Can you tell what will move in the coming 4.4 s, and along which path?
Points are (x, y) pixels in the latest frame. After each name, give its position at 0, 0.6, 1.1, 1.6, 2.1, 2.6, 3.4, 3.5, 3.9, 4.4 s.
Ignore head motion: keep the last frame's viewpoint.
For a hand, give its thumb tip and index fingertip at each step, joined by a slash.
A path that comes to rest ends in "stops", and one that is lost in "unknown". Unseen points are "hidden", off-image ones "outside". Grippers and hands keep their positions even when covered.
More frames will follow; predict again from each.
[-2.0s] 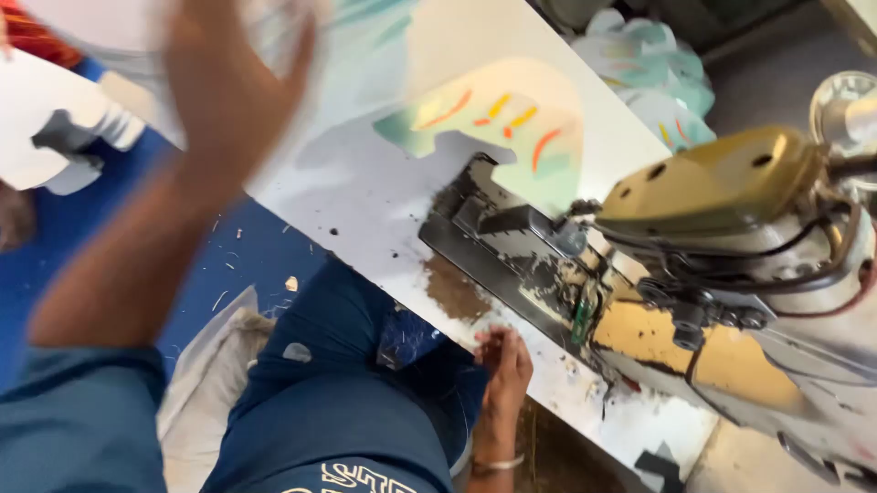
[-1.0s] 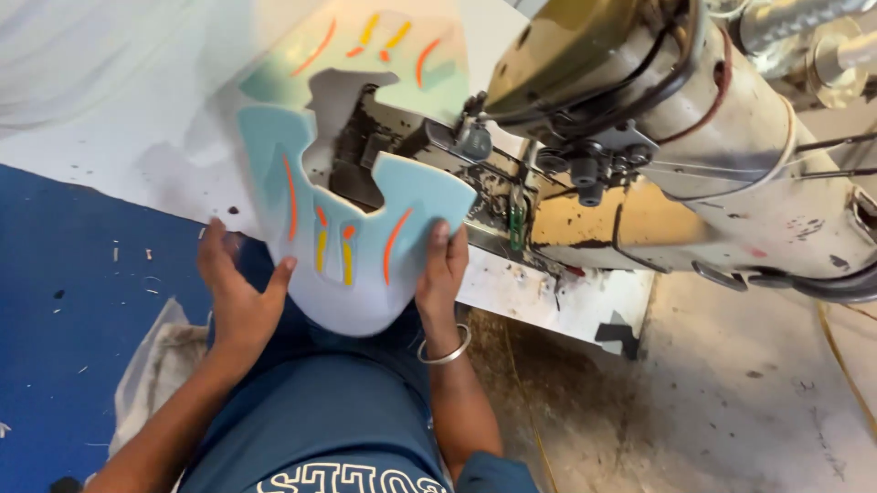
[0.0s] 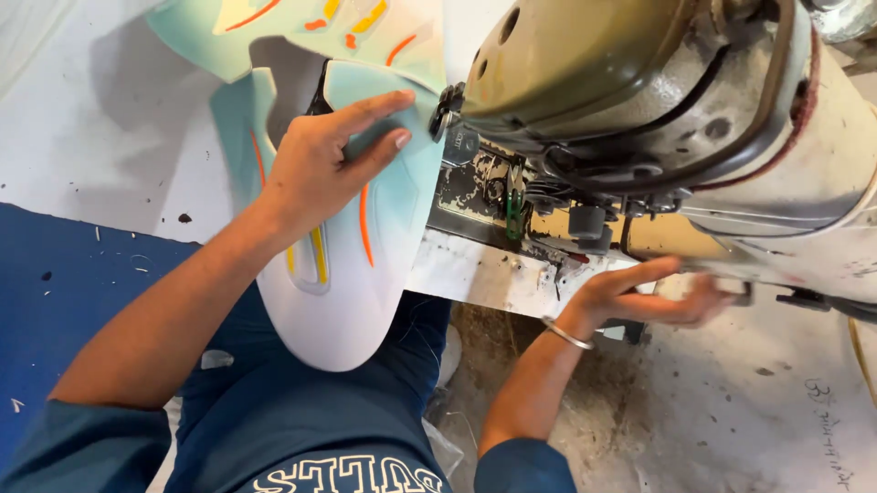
teal and white shoe upper: (326, 240) (323, 223) (318, 211) (290, 186) (301, 122) (307, 91) (223, 63) (219, 73) (255, 154) (301, 158)
left hand: (401, 140)/(407, 96) (400, 147)/(411, 100) (380, 154)/(383, 97) (231, 209)/(234, 184) (226, 152)/(208, 128) (234, 121)/(200, 80) (227, 142)/(223, 157) (237, 172)/(234, 181) (306, 263)/(298, 226) (242, 252)/(280, 245)
right hand: (680, 263)/(713, 276) (442, 93)/(416, 62) (502, 135)/(476, 148) (403, 210)/(395, 177) (411, 199)/(402, 164) (422, 187)/(400, 163) (418, 176)/(394, 181) (420, 177)/(396, 190) (420, 187)/(398, 184) (415, 190)/(392, 168)

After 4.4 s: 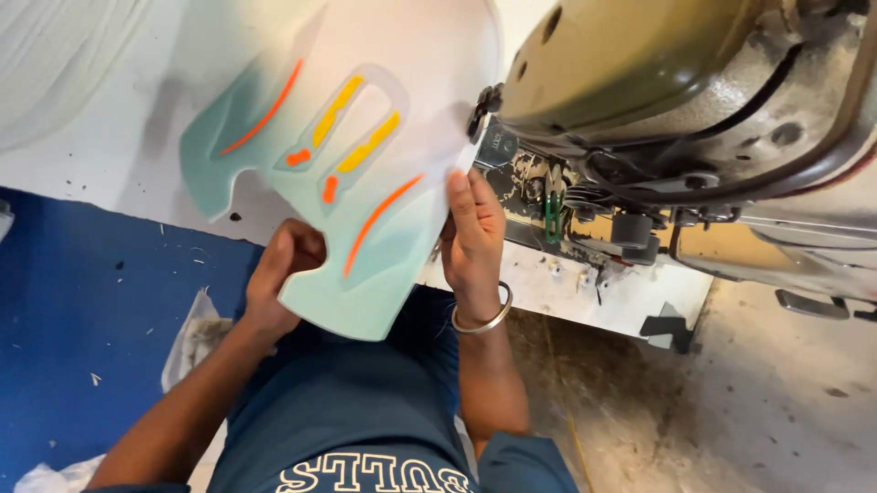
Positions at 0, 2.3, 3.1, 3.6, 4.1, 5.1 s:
teal and white shoe upper: (349, 144) (378, 16) (378, 16) (378, 16) (378, 16) hidden
teal and white shoe upper: hidden hidden (371, 272) (354, 263) (351, 249) (339, 209)
right hand: (464, 180)/(440, 157) (394, 240)/(387, 209) (462, 210)/(438, 195) (774, 311)/(829, 307) (767, 276)/(823, 292) (438, 236)/(442, 201)

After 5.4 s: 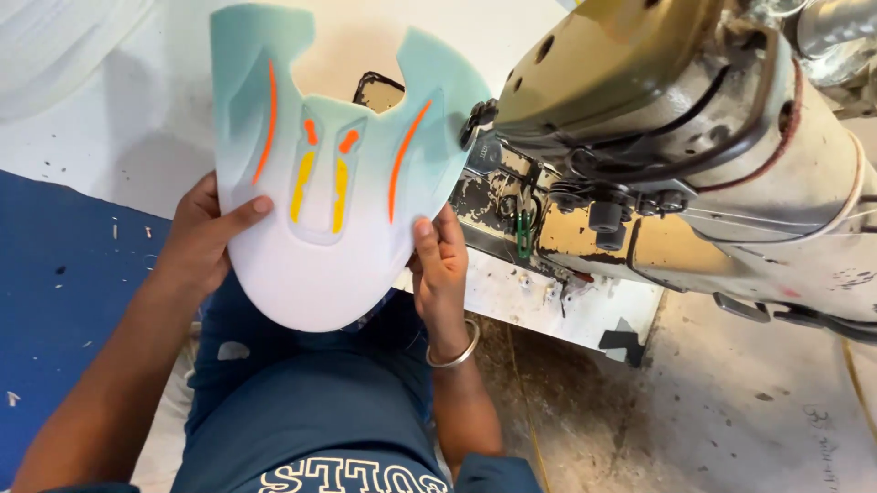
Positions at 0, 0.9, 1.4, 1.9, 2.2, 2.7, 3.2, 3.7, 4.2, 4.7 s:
teal and white shoe upper: (325, 178) (374, 71) (380, 58) (314, 126) (314, 159) (348, 147) (381, 84) (394, 55) (375, 18) (375, 18)
left hand: (265, 203)/(262, 175) (303, 80)/(284, 48) (301, 79)/(289, 73) (320, 221)/(314, 192) (368, 258)/(368, 205) (297, 245)/(318, 242) (381, 207)/(381, 164) (415, 136)/(417, 82) unknown
right hand: (424, 222)/(426, 185) (449, 188)/(433, 172) (453, 179)/(429, 182) (453, 184)/(430, 184) (449, 183)/(427, 179) (443, 189)/(427, 169) (448, 187)/(428, 168) (456, 184)/(427, 180) (439, 220)/(419, 217) (398, 229)/(388, 216)

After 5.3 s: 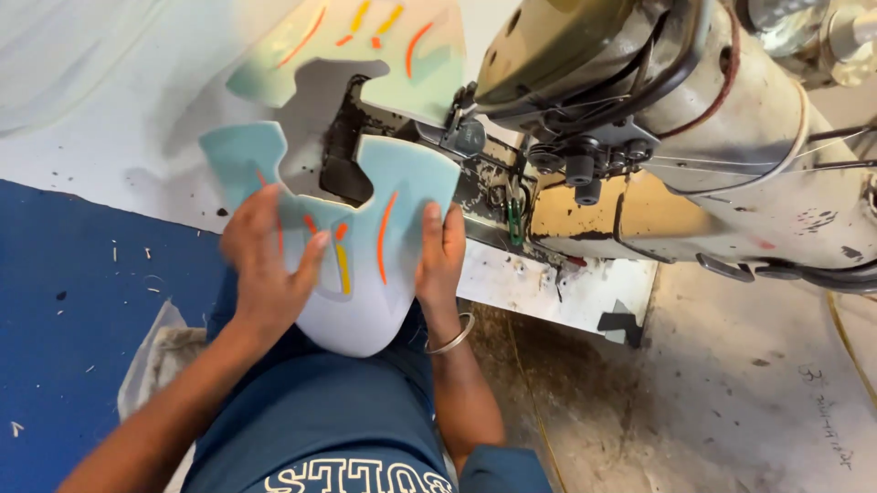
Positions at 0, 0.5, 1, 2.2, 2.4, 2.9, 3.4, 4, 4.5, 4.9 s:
teal and white shoe upper: (340, 246) (355, 254) (349, 232) (336, 212) (318, 213) (319, 161) (343, 109) (362, 82) (270, 93) (289, 156)
left hand: (321, 237)/(275, 190) (414, 177)/(420, 149) (413, 154)/(417, 126) (350, 178)/(326, 126) (277, 197)/(208, 160) (263, 177)/(250, 149) (279, 113)/(262, 85) (295, 75)/(288, 62) (274, 176)/(271, 187) (334, 241)/(326, 206)
right hand: (435, 207)/(423, 207) (438, 201)/(421, 197) (652, 271)/(683, 283) (476, 205)/(456, 202) (408, 234)/(405, 207) (416, 208)/(409, 180) (427, 197)/(414, 178) (441, 185)/(415, 191) (432, 183)/(410, 195) (422, 188)/(407, 178)

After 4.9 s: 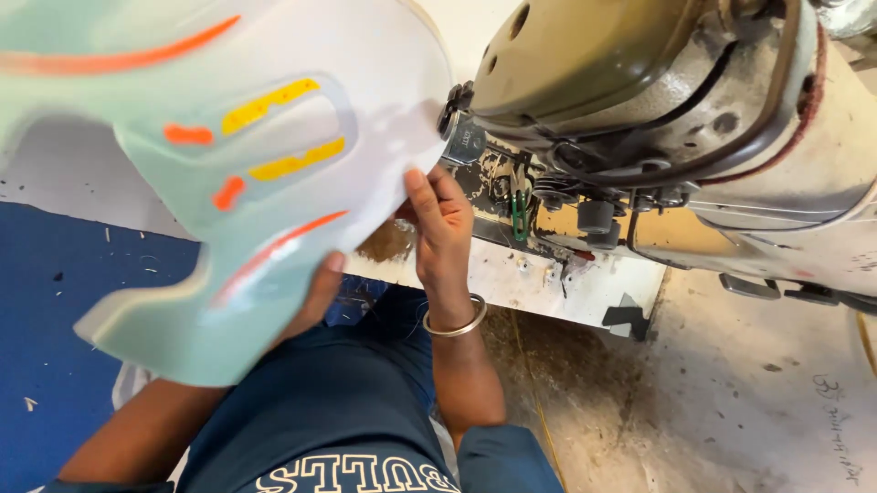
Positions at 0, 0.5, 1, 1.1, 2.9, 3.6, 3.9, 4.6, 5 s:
teal and white shoe upper: (260, 148) (319, 125) (340, 63) (345, 56) outside stops
teal and white shoe upper: hidden hidden hidden hidden outside (332, 249) (335, 254) (327, 245) (317, 240)
left hand: (322, 243)/(310, 202) (271, 233)/(299, 237) (358, 201)/(347, 150) (361, 190)/(351, 137) outside (362, 210)/(328, 141) (405, 180)/(408, 131) (404, 157)/(407, 115) (401, 159)/(410, 112)
right hand: (420, 176)/(403, 163) (433, 174)/(414, 154) (435, 171)/(412, 151) (436, 172)/(413, 151) (353, 236)/(343, 229) (424, 196)/(402, 183) (424, 189)/(401, 176) (651, 277)/(677, 280) (559, 198)/(571, 186)

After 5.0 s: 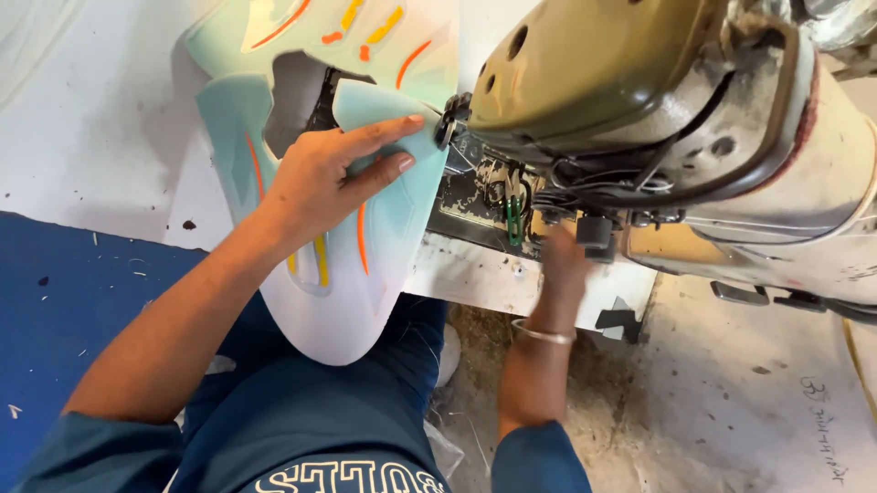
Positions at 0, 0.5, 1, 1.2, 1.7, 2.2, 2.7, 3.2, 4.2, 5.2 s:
teal and white shoe upper: (356, 38) outside hidden hidden hidden hidden hidden hidden hidden hidden
teal and white shoe upper: (325, 244) (319, 229) (298, 217) (298, 201) (307, 139) (342, 81) (343, 64) (249, 86) (326, 145) (355, 37)
left hand: (409, 165)/(418, 120) (402, 159)/(416, 113) (249, 202)/(169, 169) (232, 213)/(230, 183) (236, 174)/(211, 130) (273, 91)/(246, 45) (254, 81)/(233, 72) (237, 195)/(233, 215) (322, 277)/(307, 235) (389, 121)/(380, 60)
right hand: (559, 203)/(571, 193) (480, 43)/(495, 8) (403, 226)/(396, 196) (414, 219)/(405, 184) (422, 200)/(411, 168) (432, 195)/(416, 171) (437, 187)/(412, 189) (433, 186)/(410, 199) (437, 190)/(410, 175) (437, 181)/(406, 181)

